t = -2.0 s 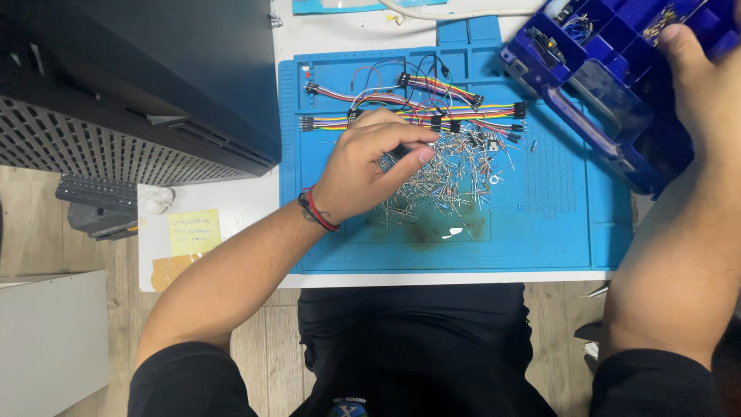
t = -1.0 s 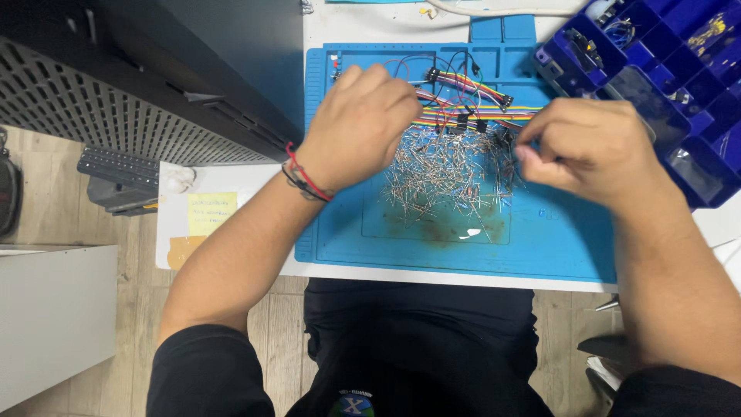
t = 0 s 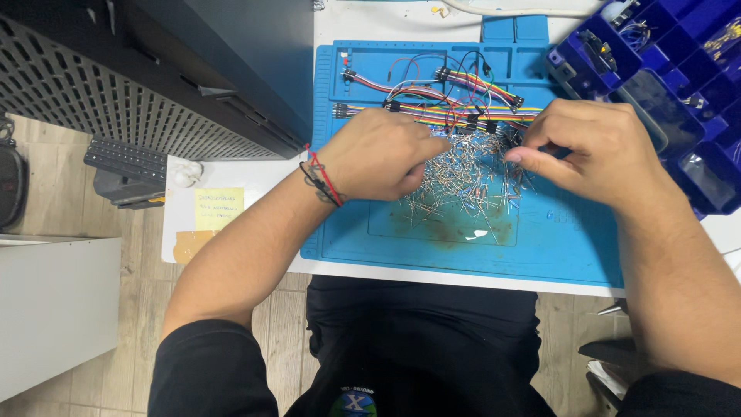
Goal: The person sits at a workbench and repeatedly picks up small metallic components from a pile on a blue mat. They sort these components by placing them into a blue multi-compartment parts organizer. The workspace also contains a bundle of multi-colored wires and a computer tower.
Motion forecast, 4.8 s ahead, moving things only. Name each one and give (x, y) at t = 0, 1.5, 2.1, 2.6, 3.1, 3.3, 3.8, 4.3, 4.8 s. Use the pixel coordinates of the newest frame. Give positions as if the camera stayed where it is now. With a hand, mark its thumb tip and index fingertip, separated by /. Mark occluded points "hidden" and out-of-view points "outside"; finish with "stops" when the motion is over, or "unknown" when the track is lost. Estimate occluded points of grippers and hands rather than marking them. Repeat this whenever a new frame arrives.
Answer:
left hand: (421, 164)/(426, 155) (470, 159)/(466, 155) (461, 144)/(455, 147) (459, 150)/(458, 149) (452, 171)/(466, 155) (449, 185)/(464, 164) (459, 167)/(446, 169) (451, 169)/(444, 164) (458, 172)/(457, 161)
right hand: (507, 157)/(534, 155) (487, 157)/(490, 155) (721, 57)/(719, 48) unknown

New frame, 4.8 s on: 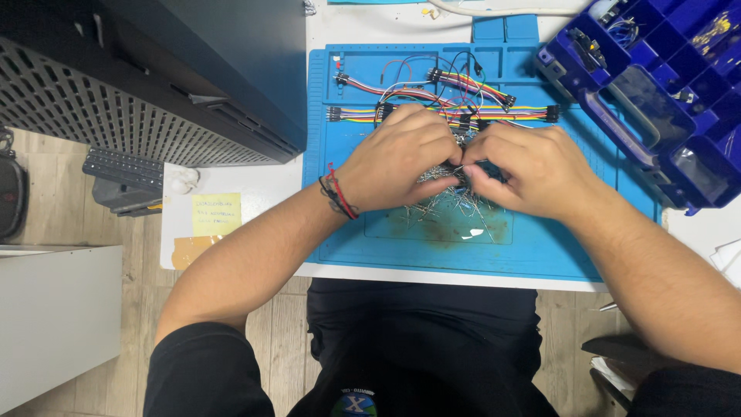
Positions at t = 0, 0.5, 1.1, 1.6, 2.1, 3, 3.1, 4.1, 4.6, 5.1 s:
left hand: (452, 173)/(450, 162) (454, 155)/(449, 155) (458, 158)/(455, 161) (468, 168)/(467, 156) (458, 156)/(459, 155) (466, 162)/(468, 160) (466, 165)/(464, 165) (463, 161)/(474, 158) stops
right hand: (464, 167)/(470, 164) (469, 161)/(471, 154) (472, 151)/(474, 153) (472, 153)/(481, 155) (472, 157)/(477, 155) stops

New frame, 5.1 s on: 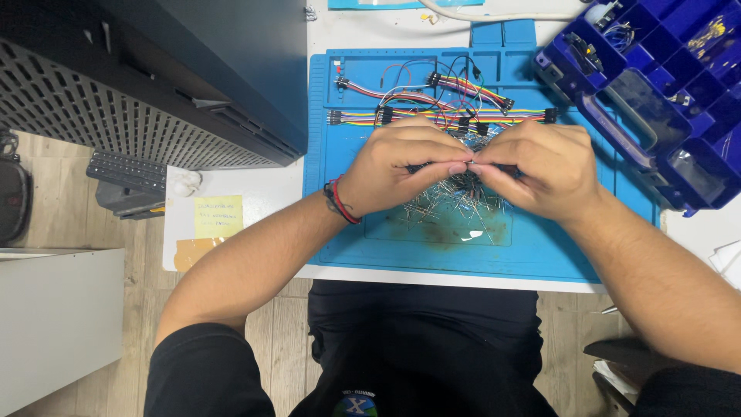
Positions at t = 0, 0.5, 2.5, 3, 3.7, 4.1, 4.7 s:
left hand: (464, 167)/(474, 162) (463, 167)/(472, 166) (460, 164)/(460, 160) (458, 168)/(461, 156) (457, 166)/(454, 165) (461, 160)/(456, 159) (456, 158)/(456, 154)

